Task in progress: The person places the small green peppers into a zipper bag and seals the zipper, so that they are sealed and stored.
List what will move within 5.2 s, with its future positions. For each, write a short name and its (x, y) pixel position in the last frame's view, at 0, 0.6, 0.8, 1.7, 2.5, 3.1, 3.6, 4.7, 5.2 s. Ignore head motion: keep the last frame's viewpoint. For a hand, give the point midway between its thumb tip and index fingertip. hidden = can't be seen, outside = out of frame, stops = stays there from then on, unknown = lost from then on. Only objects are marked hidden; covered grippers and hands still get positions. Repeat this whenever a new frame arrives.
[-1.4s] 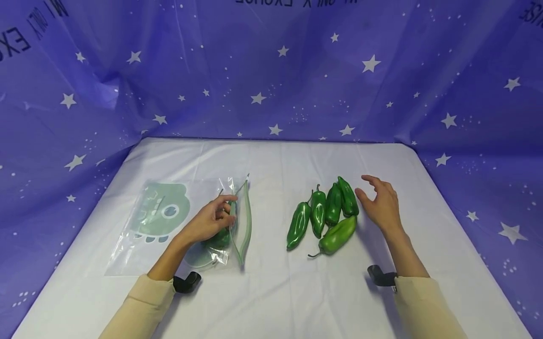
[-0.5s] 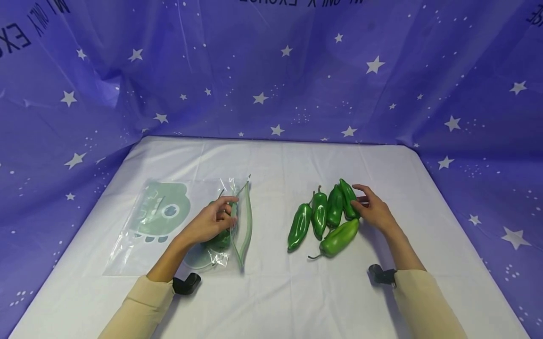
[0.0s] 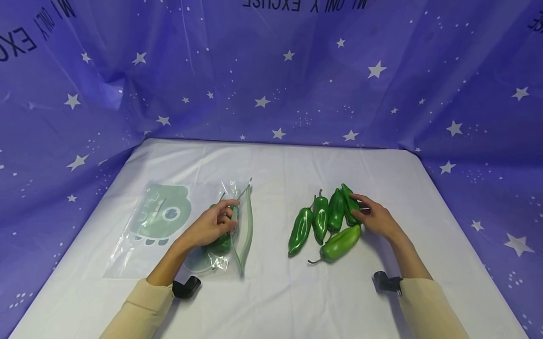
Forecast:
dark green pointed pepper: (351, 205) (352, 204) (352, 204) (338, 191) (256, 218) (249, 219) (249, 220) (246, 221) (244, 221)
right hand: (351, 203) (354, 205) (355, 205) (343, 193) (254, 219) (247, 218) (246, 218) (245, 223) (243, 223)

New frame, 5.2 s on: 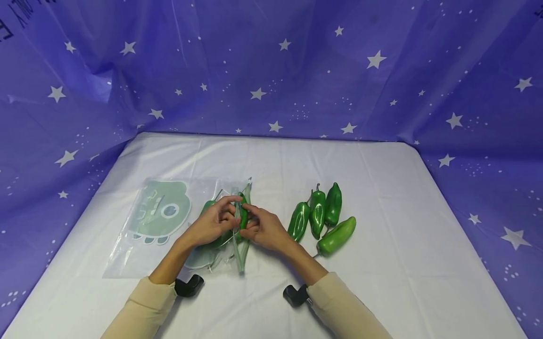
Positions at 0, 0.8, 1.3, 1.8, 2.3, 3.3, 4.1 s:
dark green pointed pepper: (240, 218) (237, 217) (231, 221) (229, 222) stops
right hand: (239, 219) (238, 220) (234, 225) (235, 220) (250, 213) (349, 217) (341, 229)

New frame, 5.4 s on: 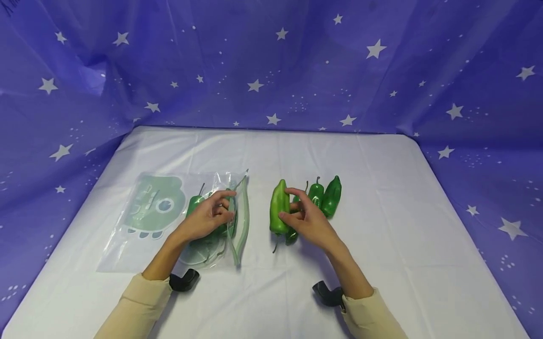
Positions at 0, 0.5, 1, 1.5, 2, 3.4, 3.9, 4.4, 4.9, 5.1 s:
light green pepper: (279, 208) (260, 206) (245, 216) (244, 214) (241, 216) (237, 214) (233, 215) (230, 215) stops
right hand: (281, 204) (259, 203) (243, 211) (241, 207) (240, 210) stops

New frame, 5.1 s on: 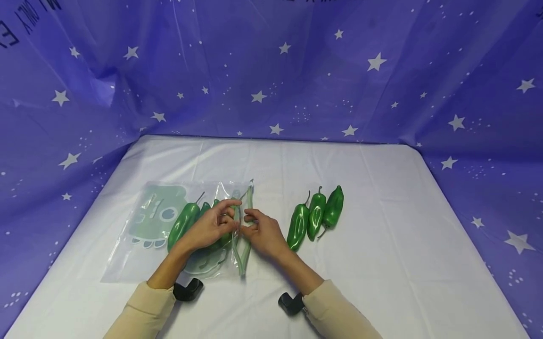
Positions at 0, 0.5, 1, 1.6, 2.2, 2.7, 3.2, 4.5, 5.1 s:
short dark green pepper: (333, 206) (333, 206) (333, 206) (331, 207) (334, 204) (325, 199) (286, 204) (246, 220) (247, 219)
right hand: (239, 219) (298, 193) (335, 201) (334, 203) (337, 201) (328, 196) (287, 202) (244, 217) (244, 214)

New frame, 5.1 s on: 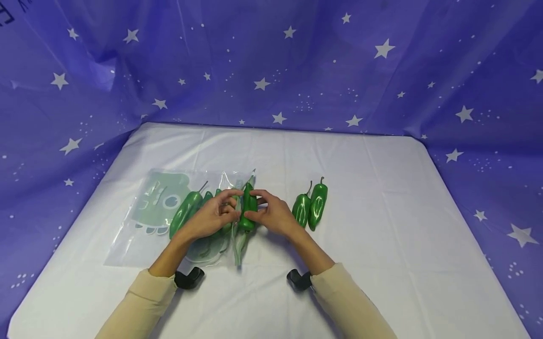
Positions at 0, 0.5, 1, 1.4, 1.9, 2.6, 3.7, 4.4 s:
short dark green pepper: (249, 209) (247, 210) (243, 213) (241, 214) (239, 213) (236, 214) (232, 219) (232, 219)
right hand: (245, 204) (243, 206) (243, 211) (240, 211) (240, 210) (241, 212) (267, 196) (316, 199)

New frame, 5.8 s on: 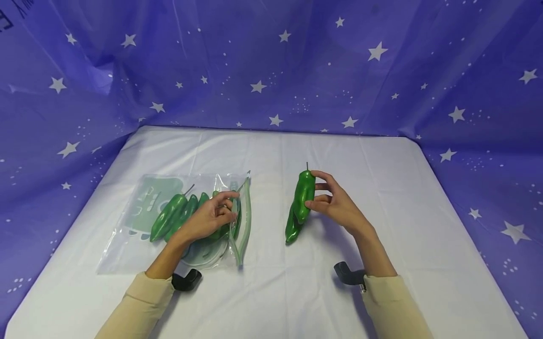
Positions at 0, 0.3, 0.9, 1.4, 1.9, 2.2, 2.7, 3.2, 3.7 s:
glossy green pepper with stem: (304, 196) (287, 199) (257, 212) (246, 218) (243, 217) (244, 218) (243, 219) (238, 224) (235, 224)
right hand: (307, 190) (290, 193) (258, 205) (244, 209) (241, 207) (243, 211) (242, 214) (237, 217) (235, 216)

